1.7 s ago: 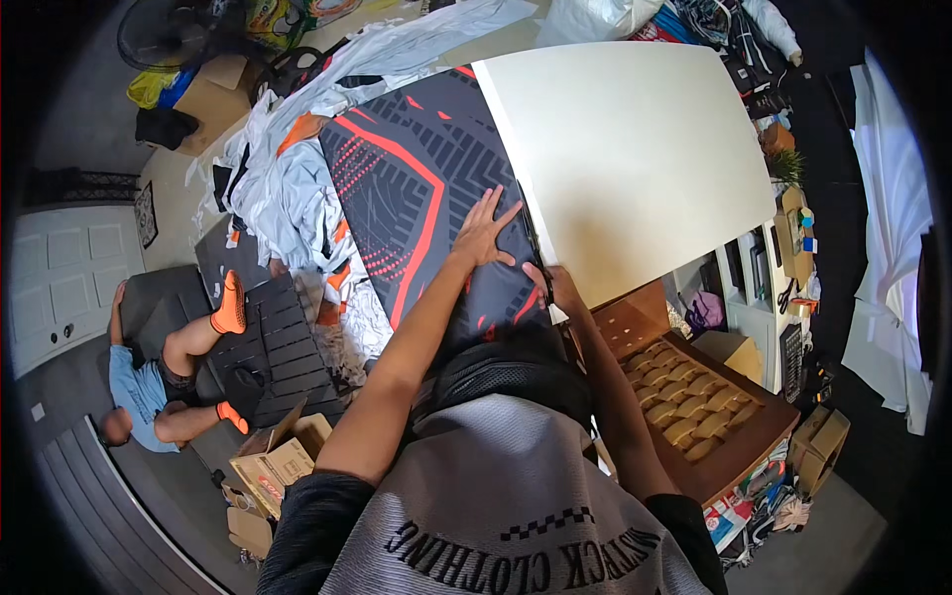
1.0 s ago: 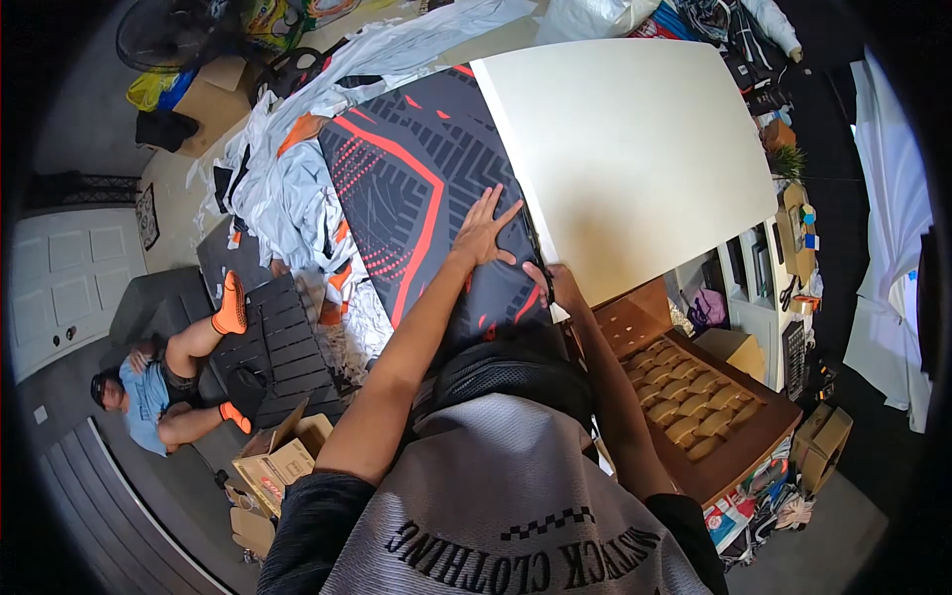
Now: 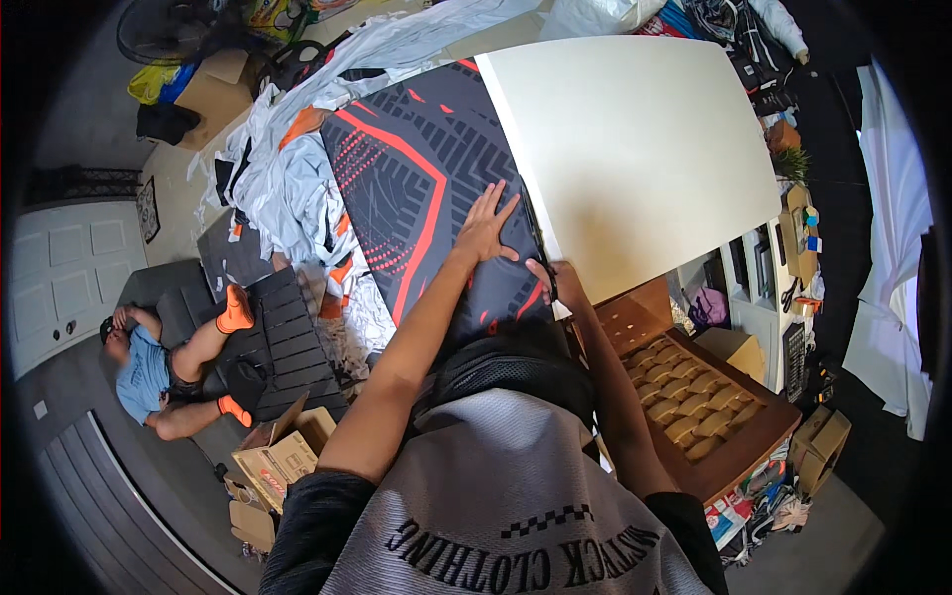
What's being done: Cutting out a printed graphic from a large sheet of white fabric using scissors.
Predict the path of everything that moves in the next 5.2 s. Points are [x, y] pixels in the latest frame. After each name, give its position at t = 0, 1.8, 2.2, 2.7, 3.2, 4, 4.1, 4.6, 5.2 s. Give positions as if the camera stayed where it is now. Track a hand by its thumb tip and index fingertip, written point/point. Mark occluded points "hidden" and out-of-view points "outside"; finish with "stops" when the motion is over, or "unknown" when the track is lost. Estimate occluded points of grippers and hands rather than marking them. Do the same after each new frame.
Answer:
black-handled scissors: [543, 253] [540, 230] [539, 230] [538, 230] [539, 230] [538, 211] stops
right hand: [531, 265]/[545, 290] [528, 244]/[542, 270] [528, 243]/[542, 270] [527, 245]/[543, 270] [529, 245]/[545, 272] [527, 224]/[542, 252] stops

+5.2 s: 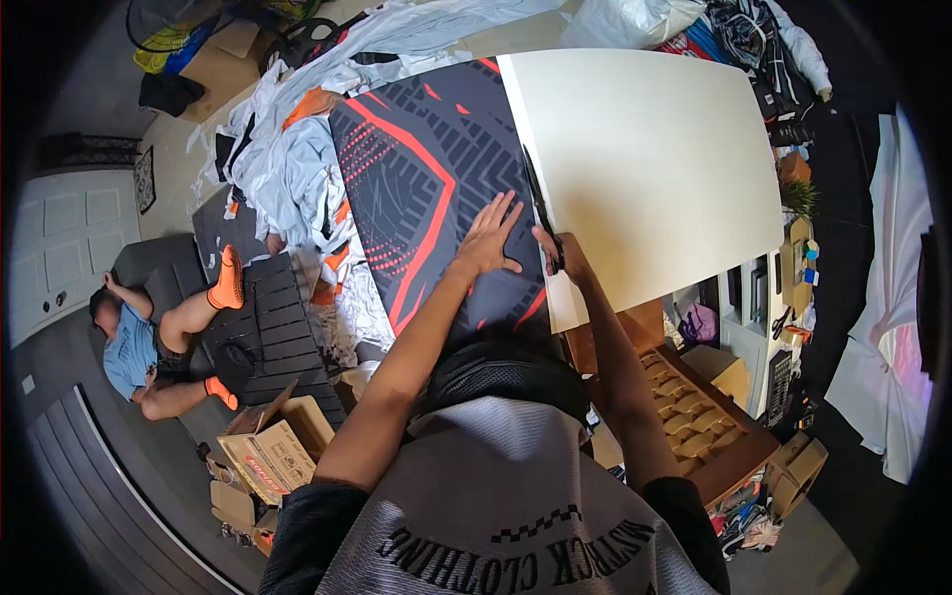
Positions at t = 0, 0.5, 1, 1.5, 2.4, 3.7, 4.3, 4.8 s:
black-handled scissors: [546, 219] [544, 206] [538, 208] [538, 205] [535, 192] [536, 190] [531, 171] [531, 172]
right hand: [535, 232]/[546, 260] [530, 217]/[543, 244] [529, 217]/[540, 247] [526, 217]/[540, 244] [520, 202]/[536, 228] [526, 198]/[540, 228] [518, 182]/[531, 211] [517, 184]/[532, 211]

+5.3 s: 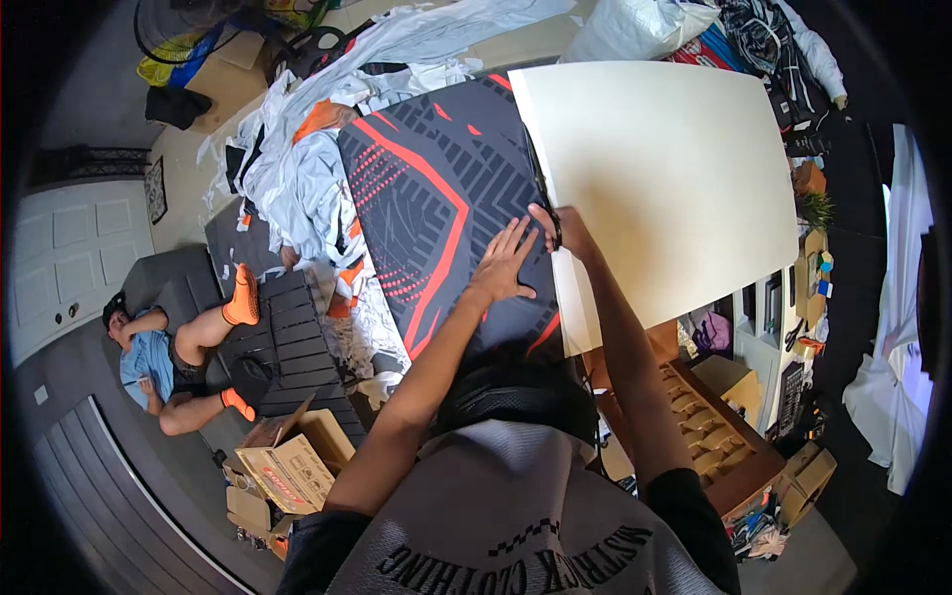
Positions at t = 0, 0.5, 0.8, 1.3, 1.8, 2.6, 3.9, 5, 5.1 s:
black-handled scissors: [546, 198] [544, 201] [538, 210] [540, 200] [569, 265] [569, 355] [565, 364] stops
black and red printed fabric: [448, 220] [455, 220] [446, 228] [454, 205] [454, 217] [457, 281] [449, 286] stops
left hand: [530, 297]/[537, 233] [479, 72]/[463, 69] [473, 81]/[464, 70] [482, 184]/[475, 151] [518, 271]/[508, 234] [526, 329]/[525, 293] [562, 271]/[563, 235] stops
right hand: [533, 212]/[547, 235] [533, 223]/[553, 244] [527, 223]/[544, 243] [531, 218]/[546, 241] [563, 288]/[572, 309] [561, 391]/[565, 396] [555, 383]/[560, 393] stops

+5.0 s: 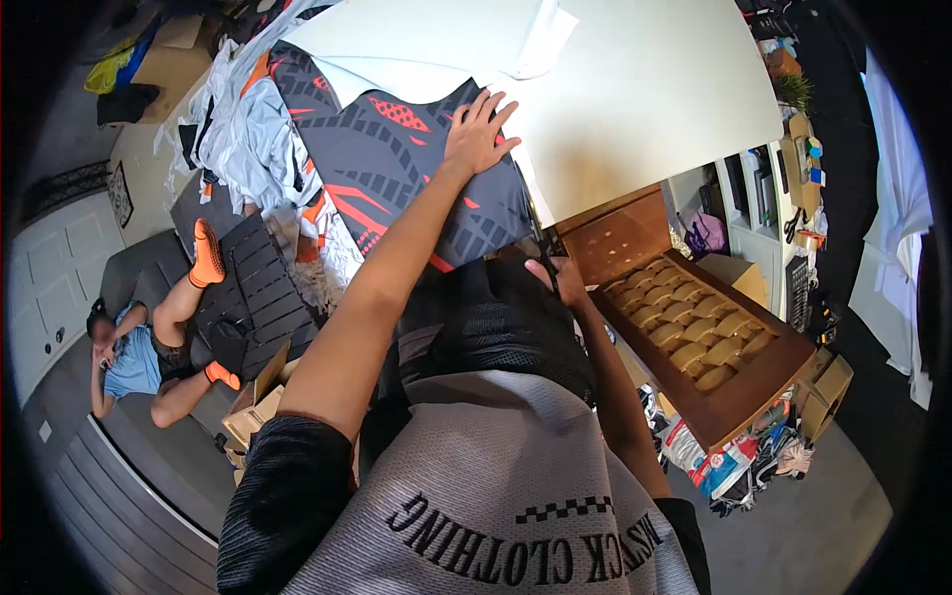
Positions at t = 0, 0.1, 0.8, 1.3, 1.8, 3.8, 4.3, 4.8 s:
black-handled scissors: [541, 247] [541, 247] [542, 250] [537, 231] [539, 229] [532, 215] stops
right hand: [532, 267]/[545, 283] [532, 267]/[546, 283] [531, 266]/[549, 280] [530, 246]/[543, 267] [531, 248]/[544, 261] [523, 229]/[527, 238] stops

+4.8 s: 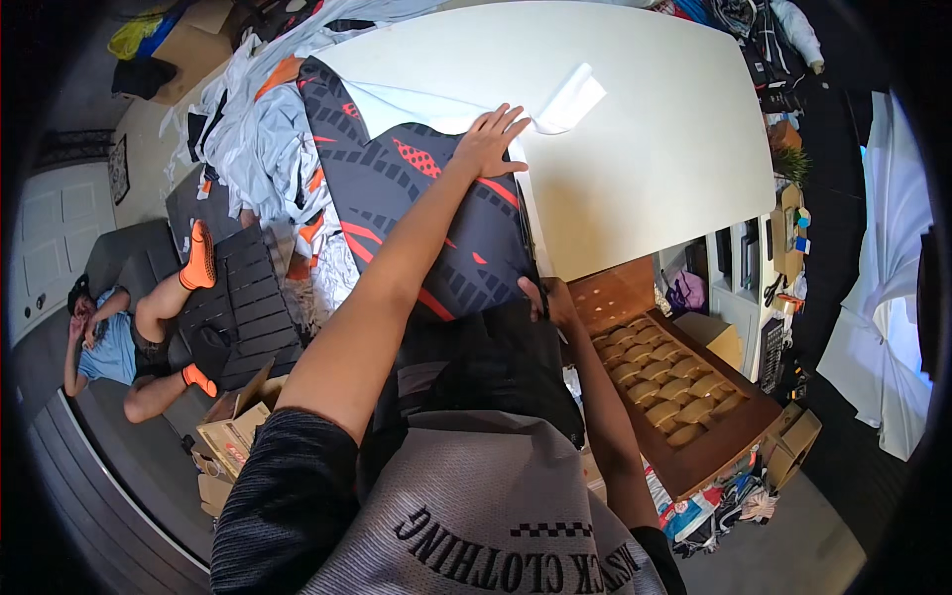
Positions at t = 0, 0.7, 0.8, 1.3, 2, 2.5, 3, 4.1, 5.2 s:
black-handled scissors: [535, 268] [533, 260] [532, 261] [530, 260] [528, 248] [528, 241] [528, 242] [527, 231] [526, 232]
black and red printed fabric: hidden hidden hidden [409, 198] [425, 210] stops
right hand: [521, 284]/[528, 296] [520, 273]/[526, 286] [520, 273]/[525, 285] [517, 278]/[525, 290] [512, 261]/[520, 276] [514, 255]/[524, 272] [516, 255]/[524, 276] [513, 248]/[522, 269] [512, 247]/[521, 268]

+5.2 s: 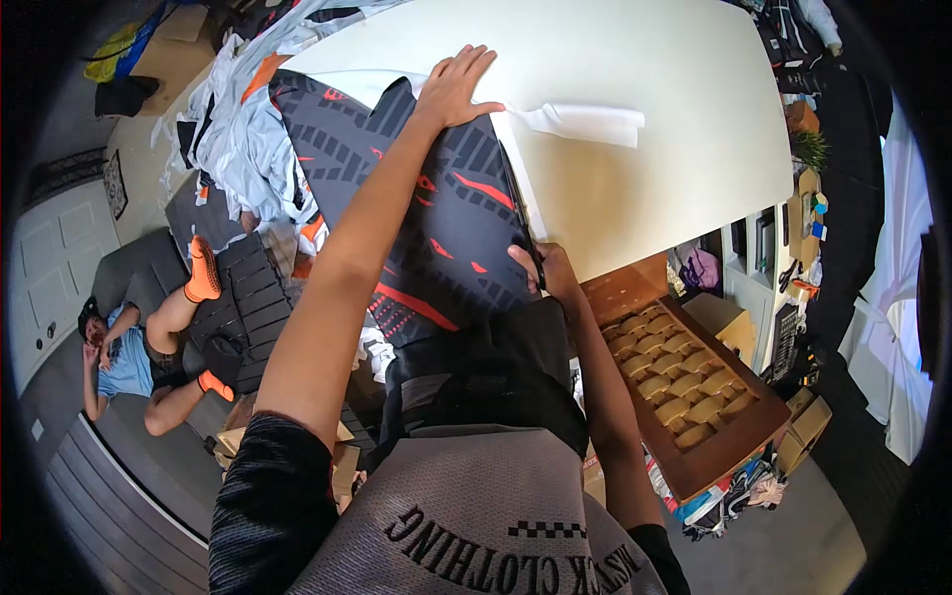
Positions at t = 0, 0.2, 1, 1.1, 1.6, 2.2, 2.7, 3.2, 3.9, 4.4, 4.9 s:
black-handled scissors: [530, 235] [530, 233] [524, 221] [524, 221] [523, 209] [526, 207] [522, 202] [522, 202] [576, 197] [546, 147] [552, 149]
black and red printed fabric: [424, 208] [422, 207] [423, 208] [423, 208] [423, 208] [424, 209] [422, 207] [422, 205] [411, 191] [336, 296] hidden
left hand: [506, 109]/[493, 53] [503, 105]/[494, 52] [504, 102]/[501, 52] [505, 103]/[501, 52] [505, 101]/[502, 49] [506, 100]/[503, 49] [506, 101]/[504, 48] [507, 96]/[501, 45] [381, 247]/[345, 242] [249, 246]/[262, 236] unknown
right hand: [514, 252]/[526, 272] [515, 250]/[527, 272] [509, 240]/[524, 261] [509, 240]/[523, 260] [506, 228]/[517, 249] [510, 228]/[523, 245] [506, 220]/[521, 242] [509, 222]/[524, 242] [570, 214]/[565, 242] [536, 188]/[563, 187] [551, 197]/[572, 183]

